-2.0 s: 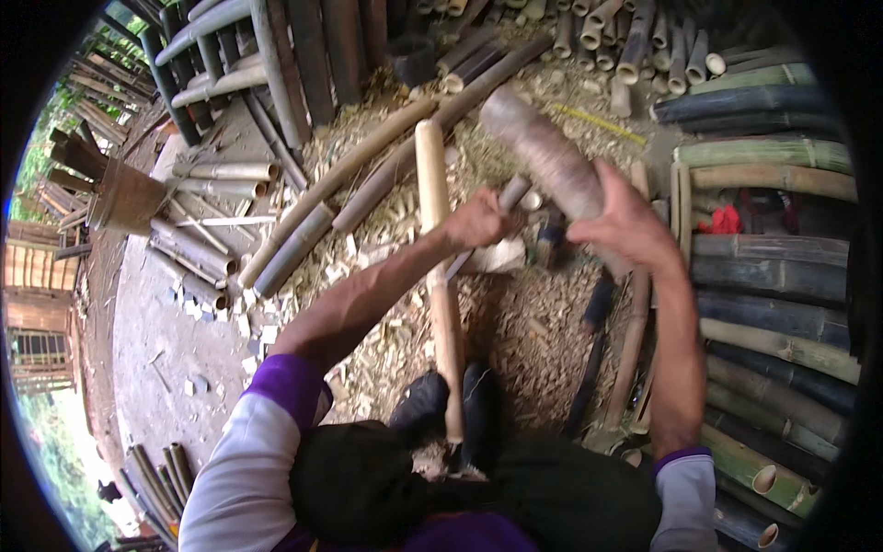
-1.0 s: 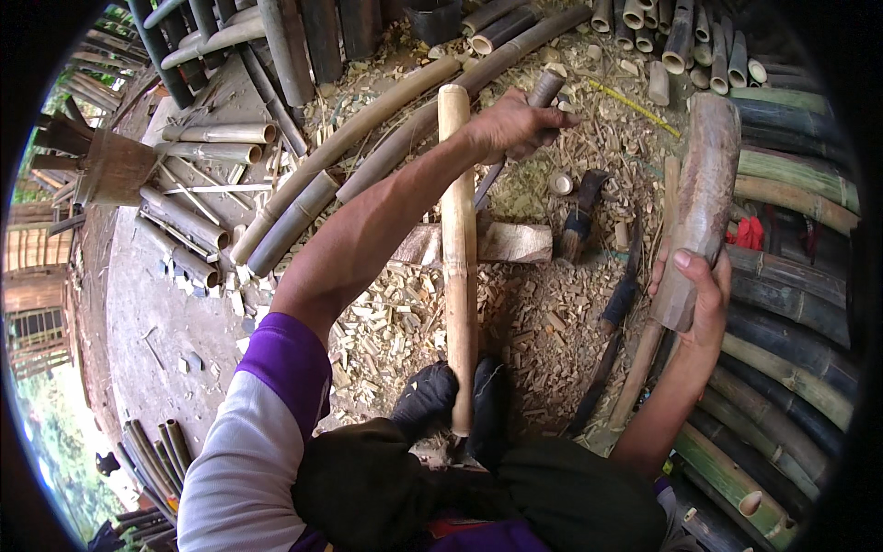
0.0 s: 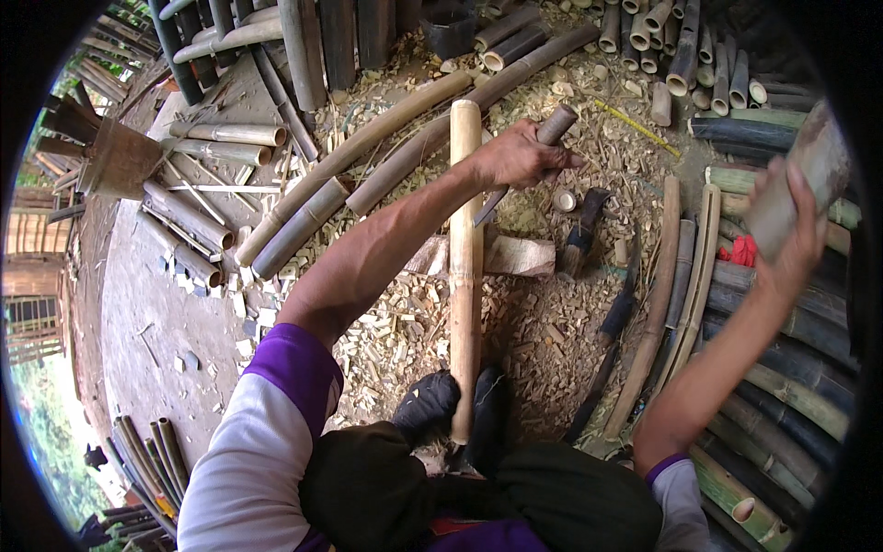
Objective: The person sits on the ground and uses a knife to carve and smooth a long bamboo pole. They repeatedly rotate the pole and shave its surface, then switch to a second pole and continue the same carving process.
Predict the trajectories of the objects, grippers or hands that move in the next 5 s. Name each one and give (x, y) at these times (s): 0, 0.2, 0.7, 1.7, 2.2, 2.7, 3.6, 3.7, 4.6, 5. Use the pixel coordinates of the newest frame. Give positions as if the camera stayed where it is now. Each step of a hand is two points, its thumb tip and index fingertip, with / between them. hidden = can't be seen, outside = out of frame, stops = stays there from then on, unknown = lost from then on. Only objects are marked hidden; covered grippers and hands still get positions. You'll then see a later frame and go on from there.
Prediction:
metal chisel: (524, 163) (514, 163) (502, 167) (522, 215) (525, 196) (521, 180) (380, 177) (385, 181) (452, 158) (465, 195)
wooden club mallet: (803, 177) (590, 116) (573, 116) (692, 240) (735, 292) (596, 251) (640, 277) (640, 277) (433, 74) (458, 34)
left hand: (571, 163)/(574, 167) (566, 163)/(563, 169) (549, 163)/(550, 167) (533, 243)/(531, 227) (546, 229)/(549, 208) (549, 212)/(551, 192) (345, 126)/(369, 139) (352, 128)/(373, 144) (477, 118)/(470, 144) (494, 156)/(486, 189)
right hand: (758, 164)/(756, 150) (619, 164)/(650, 119) (601, 156)/(619, 107) (676, 286)/(678, 261) (665, 311)/(699, 283) (568, 324)/(620, 278) (613, 324)/(619, 305) (612, 323)/(617, 307) (531, 132)/(519, 76) (549, 160)/(551, 67)

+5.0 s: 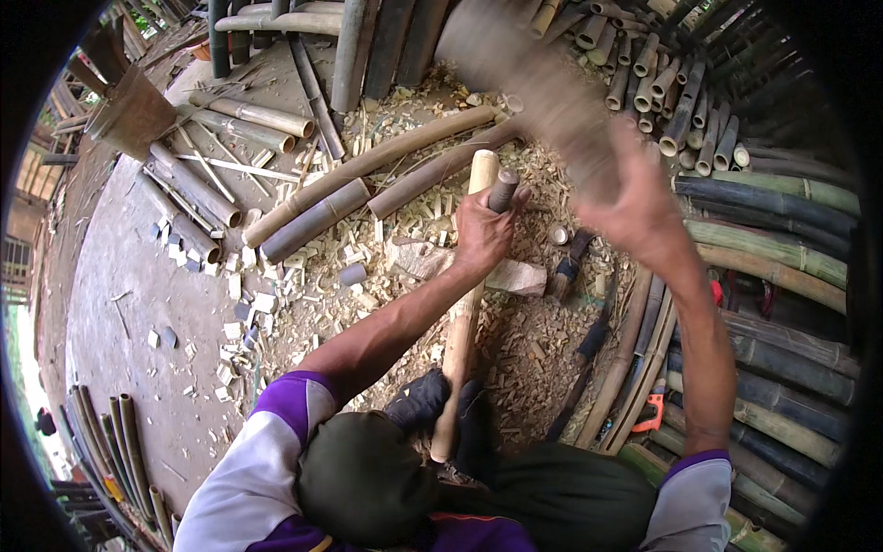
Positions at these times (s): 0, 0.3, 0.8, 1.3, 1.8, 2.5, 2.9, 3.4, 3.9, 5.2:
metal chisel: (493, 217) (409, 228) (408, 181) (423, 176) (484, 151) (428, 176) (428, 181) (428, 176) (365, 274) (359, 272)
wooden club mallet: (538, 90) (552, 175) (615, 240) (611, 247) (505, 84) (570, 77) (612, 237) (599, 273) stops
left hand: (524, 189)/(510, 215) (406, 184)/(404, 199) (383, 135)/(396, 150) (415, 131)/(424, 147) (504, 122)/(493, 149) (429, 137)/(433, 149) (417, 140)/(425, 155) (424, 133)/(428, 149) (412, 253)/(396, 224) (482, 296)/(481, 290)
right hand: (583, 197)/(594, 130) (567, 242)/(578, 187) (603, 292)/(620, 250) (604, 300)/(615, 263) (569, 124)/(567, 81) (598, 154)/(619, 96) (594, 260)/(608, 253) (499, 183)/(509, 199) (480, 177)/(486, 186) (465, 328)/(465, 322)

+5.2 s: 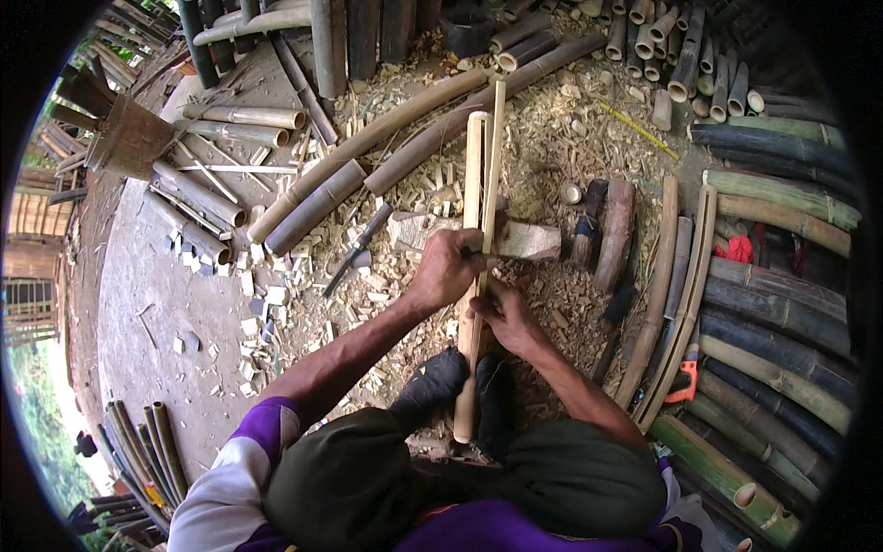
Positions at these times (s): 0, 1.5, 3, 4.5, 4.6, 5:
pale bamboo pole: (475, 276) (476, 240) stops
metal chisel: (357, 248) (357, 248) (357, 248) (383, 189) (387, 188) (398, 193)
wooden club mallet: (615, 235) (615, 235) (628, 233) (650, 216) (647, 213) (609, 201)
thin bamboo strip: (491, 207) (478, 196) (314, 160) hidden hidden hidden
left hand: (488, 261)/(486, 255) (476, 286)/(470, 286) (313, 162)/(321, 165) (399, 140)/(409, 148) (406, 140)/(414, 150) (432, 148)/(440, 166)
right hand: (474, 298)/(474, 291) (468, 227)/(473, 230) (596, 263)/(584, 256) (643, 248)/(633, 236) (638, 248)/(628, 236) (592, 270)/(601, 217)

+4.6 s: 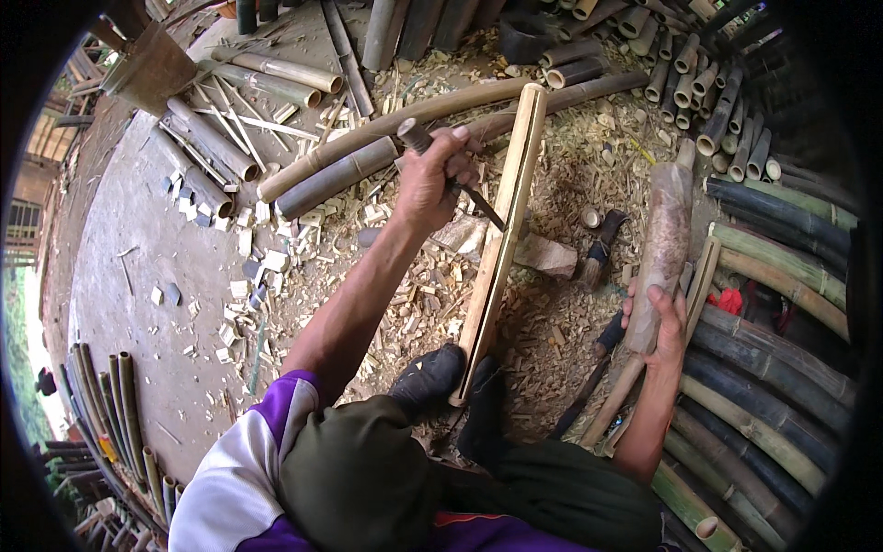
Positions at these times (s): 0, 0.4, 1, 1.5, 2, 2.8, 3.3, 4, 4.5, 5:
metal chisel: (453, 174) (458, 182) (501, 214) (539, 214) (581, 215) (571, 227) (387, 217) (351, 231) stops
wooden club mallet: (662, 254) (635, 236) (539, 48) (487, 179) (707, 239) (661, 254) (565, 342) (573, 355) stops
curved knife with wooden handle: (600, 250) (600, 250) (600, 250) (600, 250) (600, 250) (600, 250) (600, 250) (600, 251) (633, 264) (573, 287)
left hand: (463, 131)/(468, 143) (487, 146)/(489, 165) (529, 193)/(529, 198) (512, 204)/(514, 193) (600, 215)/(577, 217) (581, 255)/(578, 247) (399, 201)/(393, 183) (491, 282)/(468, 260) (485, 280)/(463, 266) (484, 302)/(459, 278)
right hand: (655, 285)/(646, 272) (622, 298)/(631, 250) (557, 211)/(591, 69) (534, 264)/(541, 155) (667, 294)/(705, 245) (616, 303)/(658, 256) (531, 374)/(562, 369) (576, 262)/(609, 256) (625, 282)/(617, 264) (565, 283)/(562, 263)

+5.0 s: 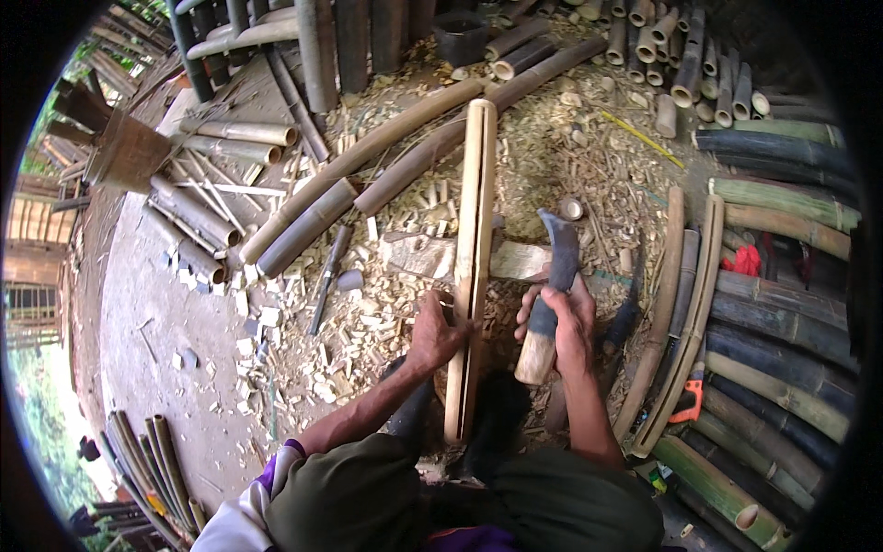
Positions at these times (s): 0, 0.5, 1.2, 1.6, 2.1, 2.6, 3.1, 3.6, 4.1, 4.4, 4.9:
pale bamboo pole: (472, 270) (471, 291) (471, 289) (470, 289) (470, 289) (470, 287) (472, 286) (470, 285) (470, 290) (466, 288) (473, 289)
curved knife with wooden handle: (550, 297) (493, 318) (488, 297) (493, 280) (501, 224) (483, 274) (486, 298) (486, 278) (479, 265) (488, 204) (482, 303)
left hand: (476, 322)/(448, 301) (489, 295)/(467, 298) (481, 293)/(460, 308) (482, 292)/(461, 307) (479, 296)/(461, 307) (483, 300)/(468, 301) (487, 300)/(457, 296) (483, 295)/(456, 293) (484, 298)/(460, 293) (483, 297)/(458, 292) (491, 298)/(459, 290)
right hand: (547, 291)/(543, 269) (517, 298)/(501, 295) (502, 276)/(490, 279) (509, 256)/(494, 257) (504, 201)/(493, 200) (517, 274)/(506, 257) (505, 317)/(507, 286) (489, 269)/(496, 245) (487, 247)/(492, 242) (484, 178)/(488, 179) (516, 291)/(505, 275)

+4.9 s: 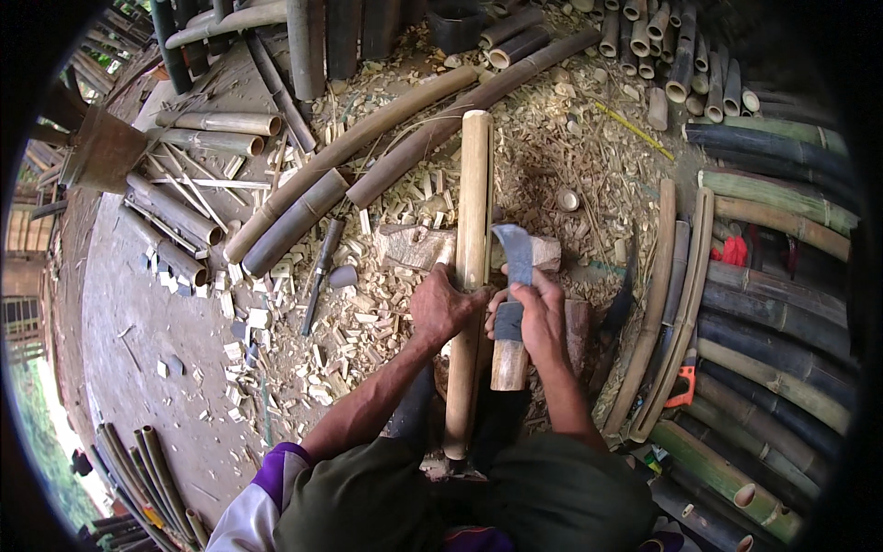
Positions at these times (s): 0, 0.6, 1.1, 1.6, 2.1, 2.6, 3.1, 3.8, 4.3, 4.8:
curved knife with wooden handle: (513, 306) (502, 303) (528, 279) (509, 262) (519, 190) (499, 317) (502, 191) (508, 348) (502, 343) (505, 295)
left hand: (487, 291)/(452, 283) (490, 288)/(447, 286) (484, 295)/(449, 287) (488, 293)/(448, 287) (480, 295)/(456, 289) (476, 297)/(461, 297) (479, 300)/(462, 299) (480, 320)/(463, 306) stops
right hand: (516, 284)/(503, 268) (505, 277)/(496, 280) (531, 255)/(520, 243) (510, 236)/(499, 231) (516, 161)/(507, 161) (491, 303)/(494, 289) (494, 159)/(496, 159) (511, 324)/(496, 312) (505, 316)/(491, 311) (505, 268)/(492, 258)

